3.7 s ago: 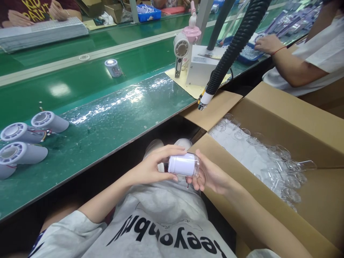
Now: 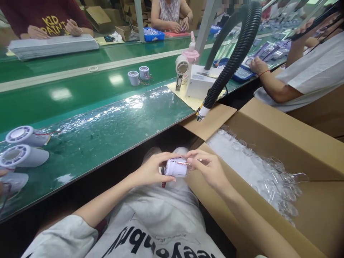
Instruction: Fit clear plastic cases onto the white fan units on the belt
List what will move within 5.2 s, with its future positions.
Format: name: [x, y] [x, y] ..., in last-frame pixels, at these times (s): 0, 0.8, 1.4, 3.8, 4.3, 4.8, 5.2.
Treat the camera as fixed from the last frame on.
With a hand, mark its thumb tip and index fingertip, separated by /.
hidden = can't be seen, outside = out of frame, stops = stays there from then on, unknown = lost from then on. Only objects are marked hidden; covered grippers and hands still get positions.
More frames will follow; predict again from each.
white fan unit: [176, 168] [177, 170] [176, 171] [123, 78] stops
white fan unit: [27, 136] [27, 136] [27, 136] [27, 136] [30, 141] [143, 146] [167, 171]
clear plastic case: [182, 166] [182, 170] [180, 170] [124, 79] stops
left hand: [177, 182]/[182, 156] [174, 190]/[182, 154] [173, 190]/[181, 156] [109, 96]/[104, 91] [31, 133]/[30, 129] [141, 131]/[147, 140] [176, 160]/[176, 165]
right hand: [187, 158]/[190, 170] [186, 183]/[184, 161] [187, 167]/[183, 165] unknown

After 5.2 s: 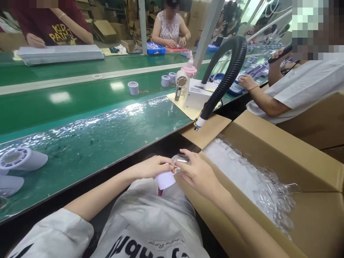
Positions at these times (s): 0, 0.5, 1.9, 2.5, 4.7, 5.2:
white fan unit: [166, 178] [174, 174] [175, 176] [177, 177] [111, 87] [111, 87]
white fan unit: [24, 159] [24, 159] [24, 159] [24, 159] [24, 159] [61, 144]
clear plastic case: [181, 163] [178, 172] [178, 176] [180, 178] [111, 88] [111, 88]
left hand: [174, 168]/[174, 173] [176, 190]/[181, 163] [172, 195]/[180, 161] [173, 196]/[182, 163] [90, 109]/[78, 105] [78, 137]/[53, 139]
right hand: [182, 172]/[176, 166] [183, 165]/[188, 175] [185, 175]/[182, 168] [186, 162]/[178, 178] unknown

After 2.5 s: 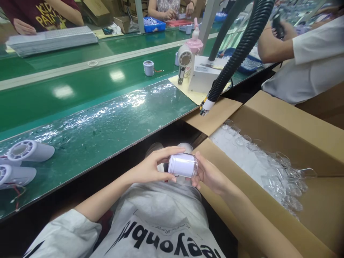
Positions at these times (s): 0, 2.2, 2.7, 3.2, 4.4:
white fan unit: [182, 165] [102, 68] stops
white fan unit: [31, 151] [31, 151] [64, 136] [131, 132] [178, 160]
clear plastic case: [185, 166] [103, 70] stops
clear plastic case: hidden hidden hidden [208, 158] [187, 159]
left hand: [178, 183]/[187, 150] [87, 98]/[74, 94] [78, 127]/[54, 131] [127, 124]/[135, 127] [182, 176]/[185, 151]

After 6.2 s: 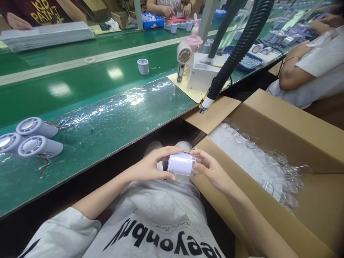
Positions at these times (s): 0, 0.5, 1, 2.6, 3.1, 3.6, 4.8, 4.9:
white fan unit: [181, 164] [182, 165] [181, 163] [114, 65] [128, 65] stops
white fan unit: [40, 147] [40, 147] [40, 147] hidden [33, 151] [124, 145] [177, 158] [178, 158]
clear plastic case: [184, 164] [186, 166] [185, 164] [114, 66] [129, 66] stops
clear plastic case: hidden hidden hidden hidden hidden [190, 164] [182, 157] [183, 157]
left hand: [176, 182]/[187, 149] [176, 184]/[187, 152] [179, 178]/[184, 151] [121, 73]/[107, 67] [31, 162]/[57, 149] [121, 131]/[130, 140] [179, 174]/[183, 148] [180, 172]/[185, 147]
right hand: [191, 162]/[188, 156] [193, 152]/[187, 165] [191, 154]/[182, 167] unknown

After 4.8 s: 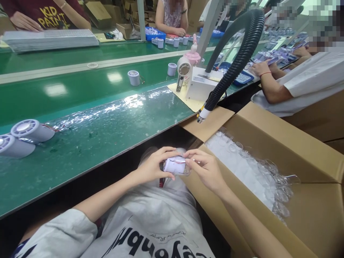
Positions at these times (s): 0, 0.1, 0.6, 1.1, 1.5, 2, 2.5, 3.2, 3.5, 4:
white fan unit: [175, 166] [177, 166] [176, 168] [179, 171] [178, 171] [179, 172] [179, 173] [179, 173] [181, 176] [187, 173]
clear plastic case: [181, 165] [181, 165] [181, 168] [182, 170] [181, 171] [182, 172] [182, 173] [181, 173] [182, 176] [187, 172]
left hand: [177, 182]/[181, 155] [178, 180]/[183, 154] [175, 182]/[182, 154] [174, 188]/[184, 156] [173, 189]/[185, 157] [172, 189]/[183, 158] [176, 186]/[183, 159] [173, 189]/[183, 157] [175, 193]/[183, 158] [179, 191]/[185, 157]
right hand: [187, 159]/[188, 172] [188, 157]/[190, 170] [184, 182]/[183, 163] [186, 180]/[184, 162] [188, 169]/[185, 163] [191, 159]/[184, 172] [189, 157]/[175, 175] [185, 187]/[182, 163] [184, 191]/[183, 165] [195, 184]/[190, 160]

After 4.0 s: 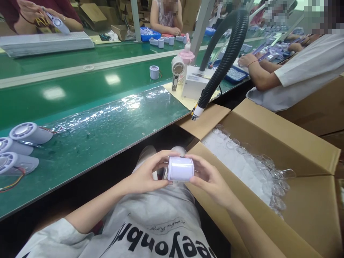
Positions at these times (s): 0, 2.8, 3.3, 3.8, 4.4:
white fan unit: [181, 169] [148, 73] stops
white fan unit: [31, 133] [57, 120] [170, 157] [176, 154] [176, 156]
clear plastic case: [183, 169] [148, 74] stops
clear plastic case: hidden hidden [182, 147] [181, 154] [180, 157]
left hand: [174, 187]/[179, 153] [61, 111]/[77, 119] [175, 153]/[177, 153] [179, 170]/[183, 147] [175, 171]/[181, 144]

